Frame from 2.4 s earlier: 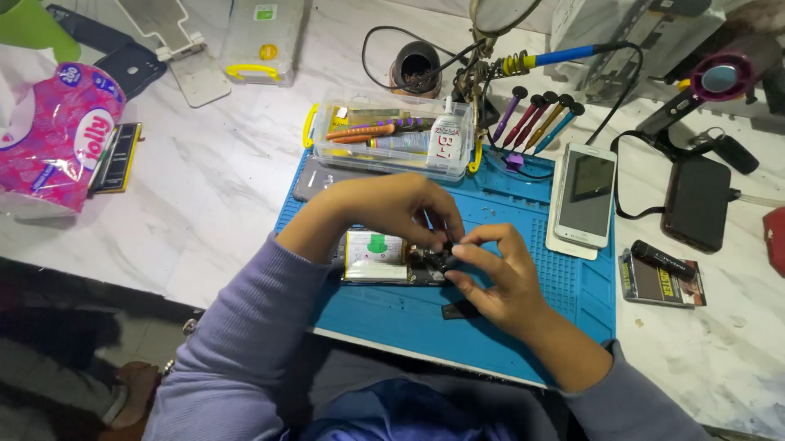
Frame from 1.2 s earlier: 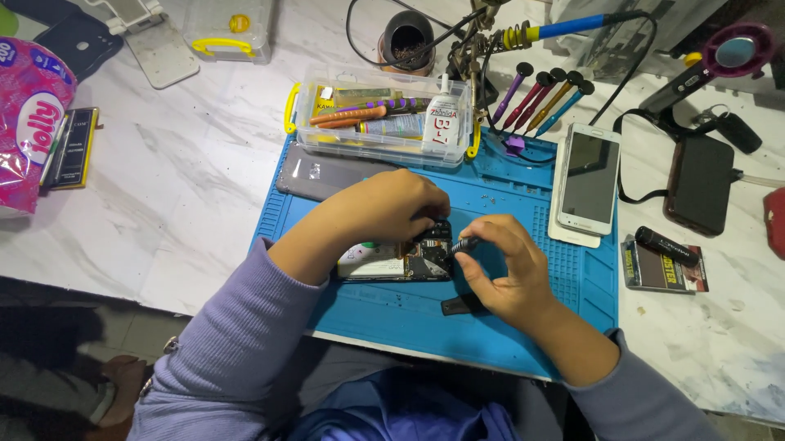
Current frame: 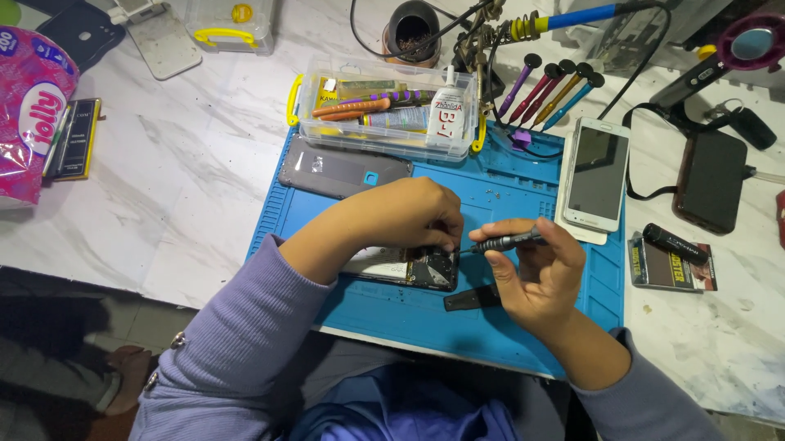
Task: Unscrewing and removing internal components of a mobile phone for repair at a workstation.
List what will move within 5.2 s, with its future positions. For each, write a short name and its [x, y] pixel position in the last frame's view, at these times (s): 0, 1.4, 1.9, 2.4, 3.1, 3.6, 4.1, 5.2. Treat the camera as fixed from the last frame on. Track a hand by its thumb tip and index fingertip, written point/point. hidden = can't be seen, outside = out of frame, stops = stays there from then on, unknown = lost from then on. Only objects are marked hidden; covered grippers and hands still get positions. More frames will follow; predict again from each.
dark grey precision screwdriver: [508, 241] [492, 246] [449, 266] [456, 264] [490, 253] [498, 252] [551, 234] [480, 257]
left hand: [451, 252]/[450, 246] [378, 239]/[380, 235] [432, 253]/[435, 239] [429, 248]/[436, 233] [397, 288]/[402, 294] [405, 286]/[404, 294] [434, 190]/[442, 199] [436, 244]/[440, 228]
right hand: [489, 254]/[537, 211] [477, 261]/[522, 218] [436, 282]/[462, 243] [443, 280]/[469, 240] [472, 271]/[518, 224] [479, 267]/[525, 225] [521, 248]/[591, 219] [461, 272]/[489, 237]

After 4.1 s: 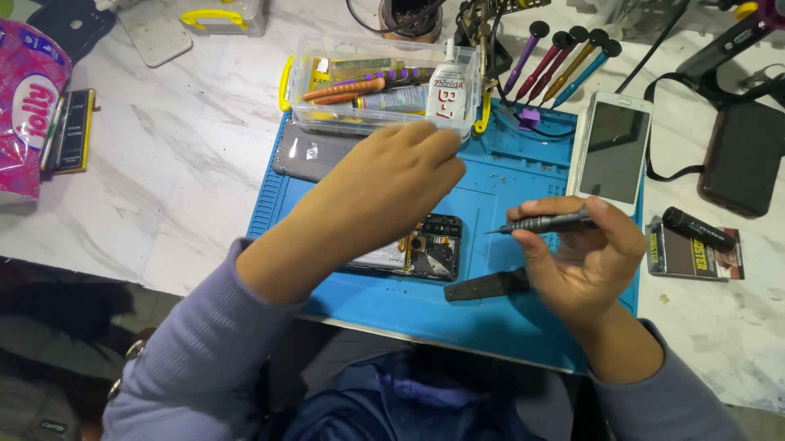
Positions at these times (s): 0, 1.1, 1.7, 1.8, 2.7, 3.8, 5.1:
dark grey precision screwdriver: [549, 222] [475, 246] [478, 237] [480, 235] [503, 226] [493, 231] [490, 230]
opened phone with exposed battery: [399, 246] [396, 247] [396, 247] [396, 247] [407, 227] stops
left hand: [428, 175]/[436, 184] [434, 231]/[439, 214] [433, 232]/[438, 213] [433, 231]/[438, 212] [420, 262]/[468, 192] stops
right hand: [519, 236]/[592, 206] [456, 261]/[484, 225] [463, 254]/[489, 211] [465, 252]/[492, 208] [486, 241]/[521, 197] [478, 242]/[501, 203] [480, 239]/[490, 207]

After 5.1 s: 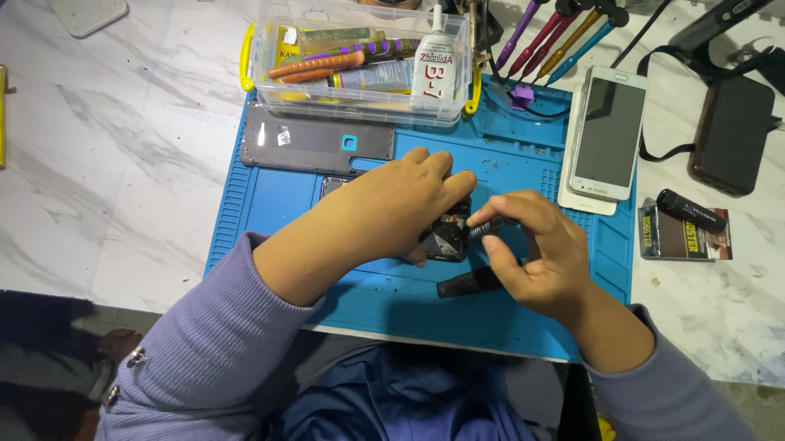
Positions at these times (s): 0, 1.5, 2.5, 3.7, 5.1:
dark grey precision screwdriver: [489, 227] [485, 227] [487, 228] [633, 183] [600, 190]
left hand: [409, 262]/[457, 184] [408, 264]/[458, 183] [409, 264]/[460, 184] [460, 236]/[449, 243] [491, 209]/[475, 208]
right hand: [478, 235]/[490, 201] [471, 240]/[486, 202] [481, 238]/[485, 203] [618, 183]/[709, 148] [575, 196]/[650, 154]

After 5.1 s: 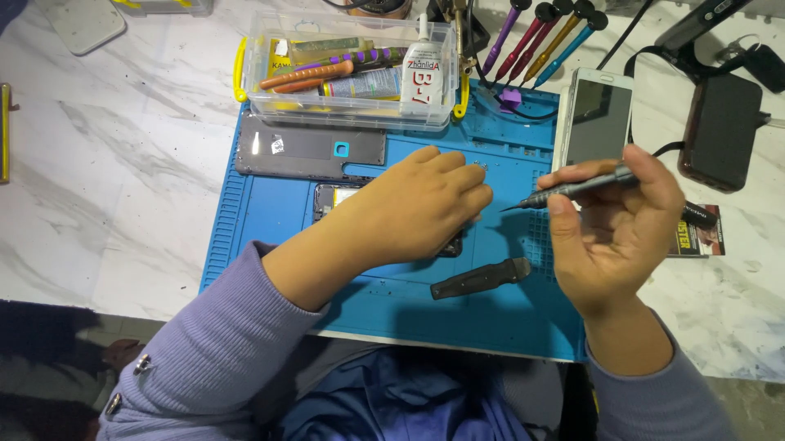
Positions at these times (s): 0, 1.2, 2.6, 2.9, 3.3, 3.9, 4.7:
dark grey precision screwdriver: [579, 189] [587, 201] [568, 217] [573, 217] [584, 216] [607, 215] [484, 232]
left hand: [478, 210]/[463, 210] [461, 215]/[447, 254] [462, 204]/[445, 226] [452, 208]/[436, 240] [462, 211]/[453, 244] [472, 208]/[451, 238] [409, 191]/[414, 181]
right hand: [557, 195]/[624, 153] [563, 204]/[646, 170] [540, 222]/[618, 191] [544, 222]/[627, 191] [553, 220]/[644, 193] [578, 214]/[680, 190] [463, 244]/[499, 206]

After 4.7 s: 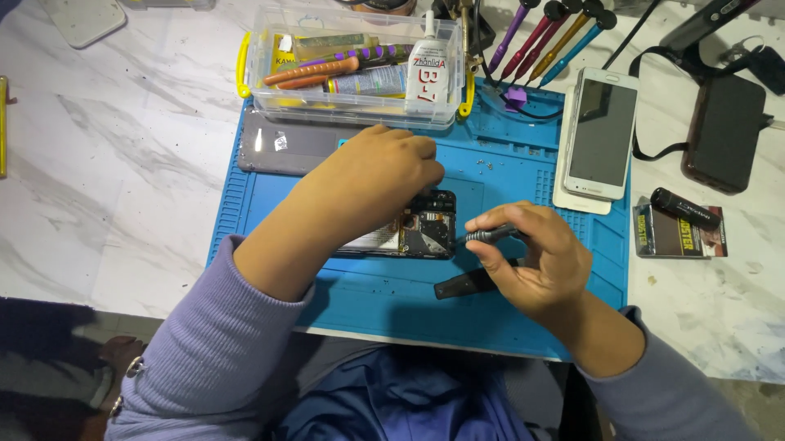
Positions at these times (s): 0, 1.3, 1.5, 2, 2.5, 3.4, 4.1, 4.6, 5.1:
dark grey precision screwdriver: [493, 233] [478, 232] [477, 232] [475, 228] [472, 236] [473, 233] [482, 228] [483, 227] [476, 230]
left hand: [416, 191]/[421, 181] [413, 265]/[451, 182] [412, 264]/[456, 180] [412, 262]/[459, 175] [413, 264]/[463, 171] [412, 266]/[455, 181] [415, 268]/[452, 190] stops
right hand: [471, 244]/[509, 207] [473, 239]/[480, 207] [468, 240]/[481, 209] [464, 242]/[485, 195] [457, 246]/[477, 212] [463, 243]/[484, 209] [466, 242]/[494, 198] [466, 240]/[499, 192] [459, 246]/[489, 201]

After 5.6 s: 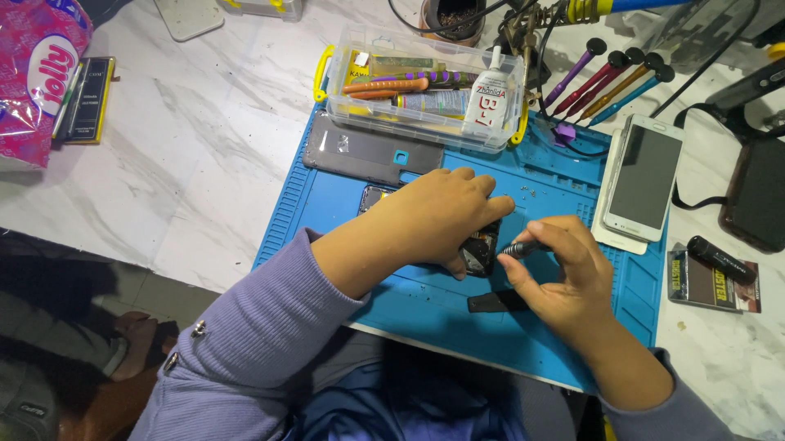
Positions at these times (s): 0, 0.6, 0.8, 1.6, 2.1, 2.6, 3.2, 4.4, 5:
dark grey precision screwdriver: [520, 249] [520, 249] [517, 253] [523, 246] [524, 250] [523, 251] [588, 240] [685, 240] [684, 239]
left hand: [453, 276]/[496, 210] [454, 275]/[495, 211] [455, 273]/[494, 211] [475, 252]/[497, 215] [484, 240]/[498, 237] [484, 256]/[490, 246] [488, 242]/[481, 249] [479, 234]/[473, 257] [507, 243]/[503, 253]
right hand: [503, 259]/[533, 221] [507, 257]/[537, 224] [501, 263]/[528, 228] [519, 258]/[538, 219] [514, 256]/[533, 221] [505, 256]/[529, 221] [563, 244]/[630, 215] [646, 231]/[756, 220] [643, 232]/[756, 220]

